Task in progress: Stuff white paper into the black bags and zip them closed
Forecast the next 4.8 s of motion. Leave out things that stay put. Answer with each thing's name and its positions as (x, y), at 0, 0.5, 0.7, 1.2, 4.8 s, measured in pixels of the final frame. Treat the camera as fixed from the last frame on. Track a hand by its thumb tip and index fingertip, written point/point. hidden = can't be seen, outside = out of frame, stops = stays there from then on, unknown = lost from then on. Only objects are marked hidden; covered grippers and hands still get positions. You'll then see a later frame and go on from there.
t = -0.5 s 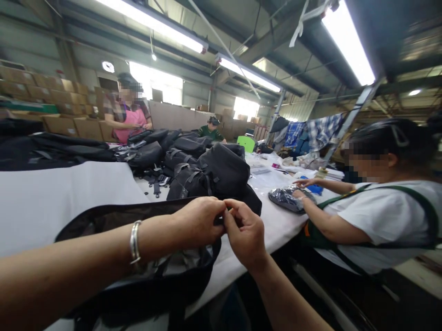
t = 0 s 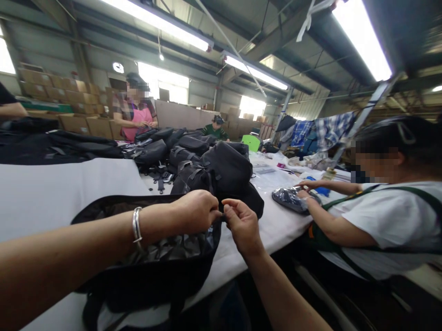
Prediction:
black zippered bag: (148, 257) (157, 262) (155, 266) (155, 276) (189, 250)
right hand: (223, 205)/(220, 205) (224, 199)/(227, 195) (227, 207)/(230, 202) (238, 227)/(238, 228) (222, 173)/(225, 170)

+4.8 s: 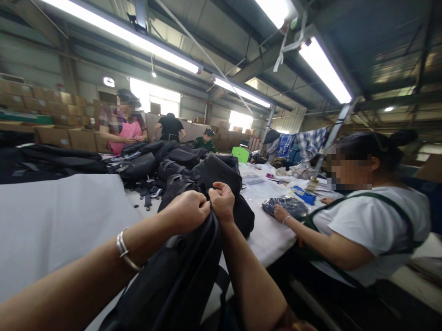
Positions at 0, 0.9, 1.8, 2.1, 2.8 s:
black zippered bag: (176, 276) (157, 287) (164, 281) (158, 280) (175, 271)
left hand: (210, 206)/(199, 216) (177, 221)/(179, 223) (191, 213)/(197, 215) (191, 209)/(179, 221) outside
right hand: (211, 189)/(214, 186) (198, 199)/(203, 189) (200, 194)/(204, 187) (190, 190)/(196, 183) (217, 194)/(217, 195)

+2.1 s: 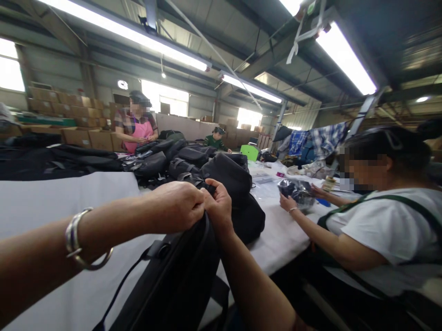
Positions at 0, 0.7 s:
black zippered bag: (173, 276) (187, 266)
left hand: (202, 207)/(191, 219) outside
right hand: (201, 188)/(206, 180) (226, 192)/(227, 193)

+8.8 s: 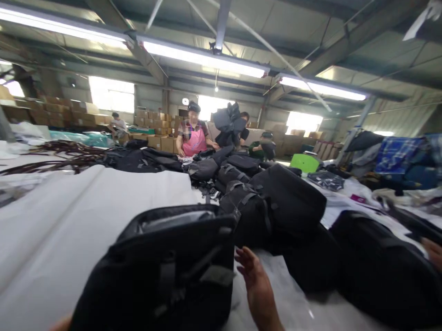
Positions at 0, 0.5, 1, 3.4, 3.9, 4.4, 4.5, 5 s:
black zippered bag: hidden (154, 307) outside hidden (245, 305) (239, 279) (238, 281) (249, 270)
white paper sheet: (90, 230) (90, 230) (90, 230) (79, 266) (36, 282) (30, 285) (32, 283) (45, 281)
right hand: (252, 260)/(241, 249) (210, 298)/(214, 255) outside unknown

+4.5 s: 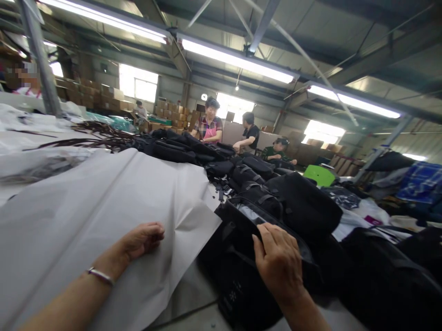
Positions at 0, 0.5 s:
black zippered bag: (254, 267) (265, 260)
white paper sheet: (110, 230) (120, 231)
left hand: (165, 230)/(161, 232) (198, 266)/(202, 244)
right hand: (257, 236)/(257, 227) (206, 251)/(203, 254)

